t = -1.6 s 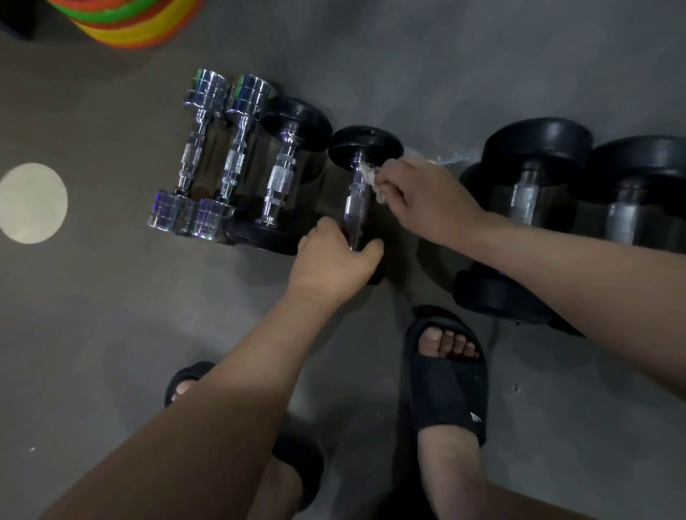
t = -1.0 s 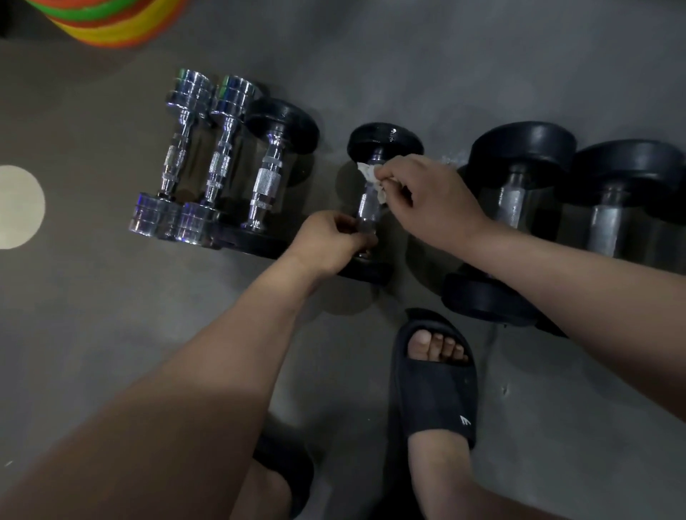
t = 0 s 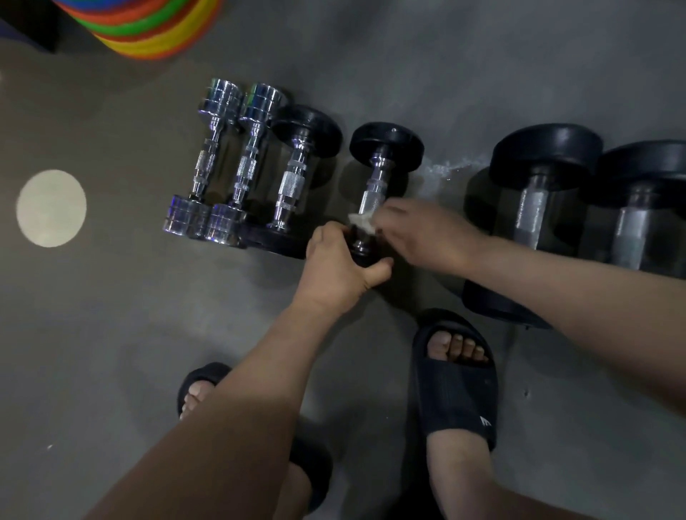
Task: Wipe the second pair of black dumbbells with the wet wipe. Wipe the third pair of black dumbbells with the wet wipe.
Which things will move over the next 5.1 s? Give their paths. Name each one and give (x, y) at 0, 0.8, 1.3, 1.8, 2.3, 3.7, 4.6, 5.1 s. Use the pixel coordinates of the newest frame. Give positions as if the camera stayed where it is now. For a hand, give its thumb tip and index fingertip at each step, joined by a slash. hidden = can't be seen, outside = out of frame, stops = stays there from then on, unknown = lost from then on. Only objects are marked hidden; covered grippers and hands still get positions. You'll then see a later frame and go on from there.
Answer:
white wet wipe: (362, 222) (398, 211) (431, 200) outside (602, 207) (508, 194) (485, 212) (475, 234)
medium black dumbbell with straight steel handle: (530, 219) (530, 219) (530, 219) (530, 219) (518, 221) (486, 223) (473, 219) (464, 214)
left hand: (390, 265)/(350, 238) (366, 257)/(338, 252) (352, 242)/(342, 238) (519, 248)/(491, 256) (579, 307)/(537, 282) (543, 294)/(485, 271) (510, 286)/(458, 263) (483, 278)/(442, 254)
right hand: (389, 239)/(379, 234) (381, 241)/(369, 239) (458, 201)/(436, 192) outside (618, 209)/(615, 209) (531, 207)/(517, 202) (508, 229)/(488, 213) (503, 249)/(475, 232)

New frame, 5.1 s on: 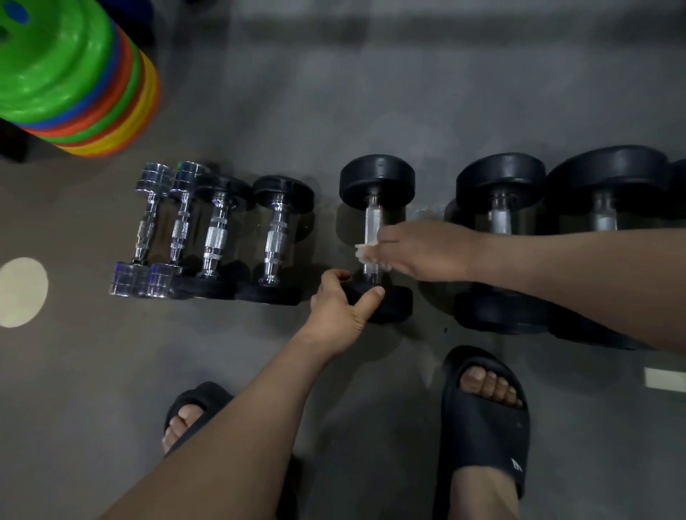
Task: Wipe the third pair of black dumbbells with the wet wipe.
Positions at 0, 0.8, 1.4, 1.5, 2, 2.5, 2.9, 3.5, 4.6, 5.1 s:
white wet wipe: (367, 253) (359, 251) (354, 241) (361, 234) (364, 216) (361, 210) (358, 207) (355, 202) (373, 249) (372, 205)
medium black dumbbell with straight steel handle: (374, 238) (367, 236) (355, 237) (357, 237) (359, 238) (357, 238) (357, 238) (354, 238) (384, 239) (370, 239)
left hand: (378, 289)/(348, 275) (367, 288)/(336, 272) (342, 287)/(350, 280) (341, 289)/(350, 280) (345, 289)/(353, 279) (344, 288)/(350, 278) (343, 288)/(348, 277) (337, 288)/(345, 276) (379, 327)/(374, 281) (344, 318)/(349, 284)
right hand: (390, 261)/(368, 251) (382, 259)/(357, 251) (368, 245)/(359, 240) (369, 233)/(363, 232) (362, 224)/(364, 223) (366, 213)/(362, 217) (363, 209)/(354, 215) (363, 213)/(354, 208) (393, 258)/(369, 256) (382, 213)/(368, 206)

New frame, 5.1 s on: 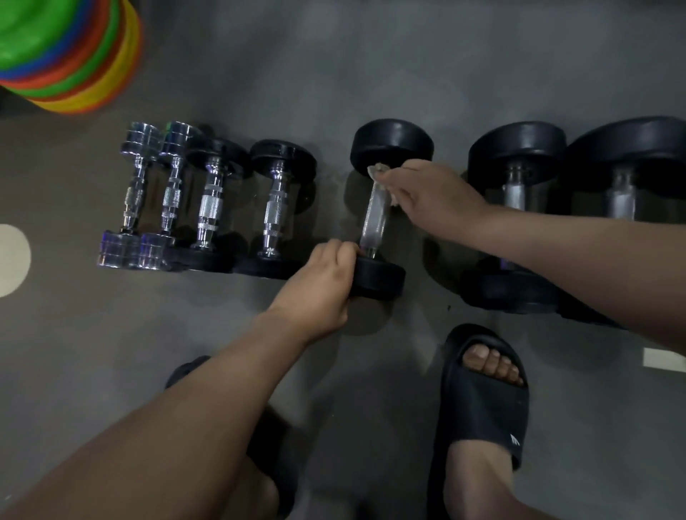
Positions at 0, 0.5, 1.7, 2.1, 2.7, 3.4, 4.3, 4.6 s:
white wet wipe: (379, 175) (379, 177) (370, 202) (379, 181) (383, 215) (392, 212) (391, 186) (404, 209)
medium black dumbbell with straight steel handle: (376, 212) (376, 212) (382, 214) (383, 214) (384, 210) (384, 210) (392, 215) (403, 215)
left hand: (347, 294)/(353, 259) (367, 304)/(375, 260) (368, 302)/(371, 255) (367, 303)/(373, 258) (366, 224)/(372, 217) (388, 202)/(388, 218) (393, 167)/(388, 200) (415, 206)/(409, 230)
right hand: (391, 184)/(375, 177) (390, 185)/(374, 168) (396, 208)/(364, 194) (395, 190)/(381, 178) (387, 213)/(388, 201) (400, 211)/(402, 209) (410, 234)/(408, 237) (411, 225)/(416, 237)

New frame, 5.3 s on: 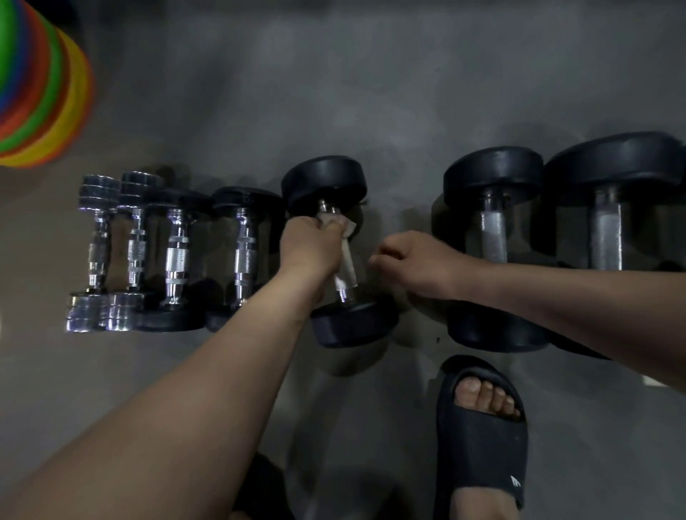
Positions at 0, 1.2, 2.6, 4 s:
white wet wipe: (340, 225) (348, 218) (359, 236) (336, 218)
medium black dumbbell with straight steel handle: (340, 255) (350, 245) (355, 243) (359, 241)
left hand: (342, 214)/(340, 235) (350, 206)/(347, 229) (364, 234)/(367, 243) (336, 211)/(343, 234)
right hand: (370, 259)/(381, 271) (337, 318)/(375, 306) (355, 321)/(385, 287) (368, 320)/(387, 297)

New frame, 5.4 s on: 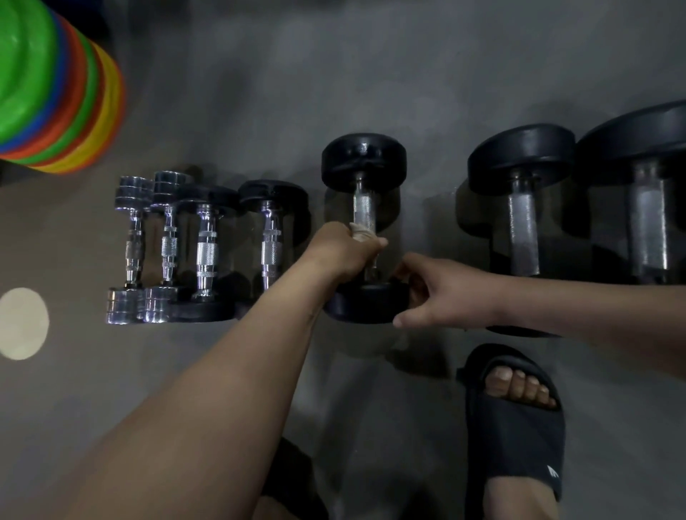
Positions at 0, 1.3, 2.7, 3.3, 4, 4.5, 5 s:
white wet wipe: (363, 234) (377, 240) (360, 276) (348, 254) (362, 229) (360, 229) (356, 227)
medium black dumbbell with straight steel handle: (366, 228) (368, 248) (365, 237) (359, 238) (359, 238) (350, 240) (362, 239)
left hand: (386, 239)/(373, 256) (377, 208)/(381, 224) (375, 280)/(362, 289) (345, 250)/(351, 237) (319, 257)/(328, 252) (303, 268)/(314, 257) (328, 264)/(330, 257)
right hand: (391, 321)/(391, 281) (414, 336)/(383, 292) (402, 331)/(433, 303) (386, 277)/(397, 266) (362, 220)/(355, 210) (361, 225)/(361, 225) (353, 235)/(363, 228)

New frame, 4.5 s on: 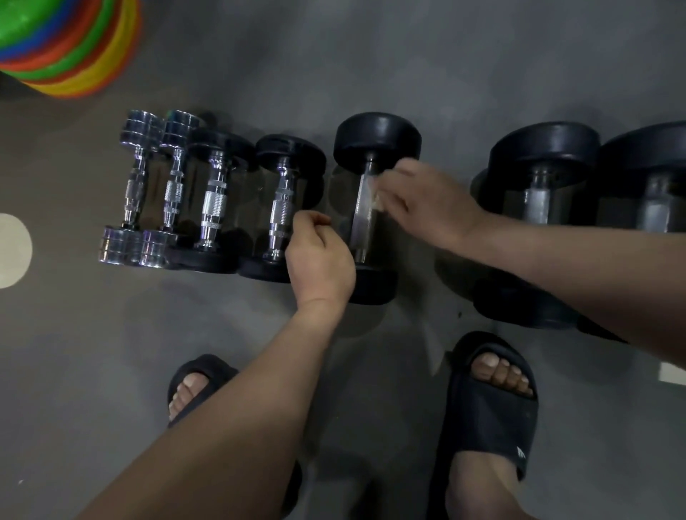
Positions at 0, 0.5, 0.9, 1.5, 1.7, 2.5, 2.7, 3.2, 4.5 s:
white wet wipe: (378, 201) (375, 197) (368, 214) (373, 195) (368, 213) (392, 194) (384, 234) (386, 237) (400, 244)
medium black dumbbell with straight steel handle: (363, 212) (376, 213) (376, 212) (376, 213) (374, 212) (374, 212) (373, 213) (374, 212) (412, 215)
left hand: (315, 231)/(328, 222) (342, 230)/(345, 224) (341, 229)/(343, 224) (339, 230)/(346, 226) (337, 230)/(345, 226) (341, 228)/(349, 230) (338, 228)/(347, 230) (339, 229)/(350, 232) (441, 288)/(366, 254)
right hand: (380, 196)/(379, 197) (372, 205)/(380, 201) (383, 215)/(376, 206) (392, 216)/(368, 187) (390, 228)/(370, 210) (395, 191)/(388, 200) (391, 232)/(380, 233) (397, 239)/(385, 237) (402, 244)/(393, 228)

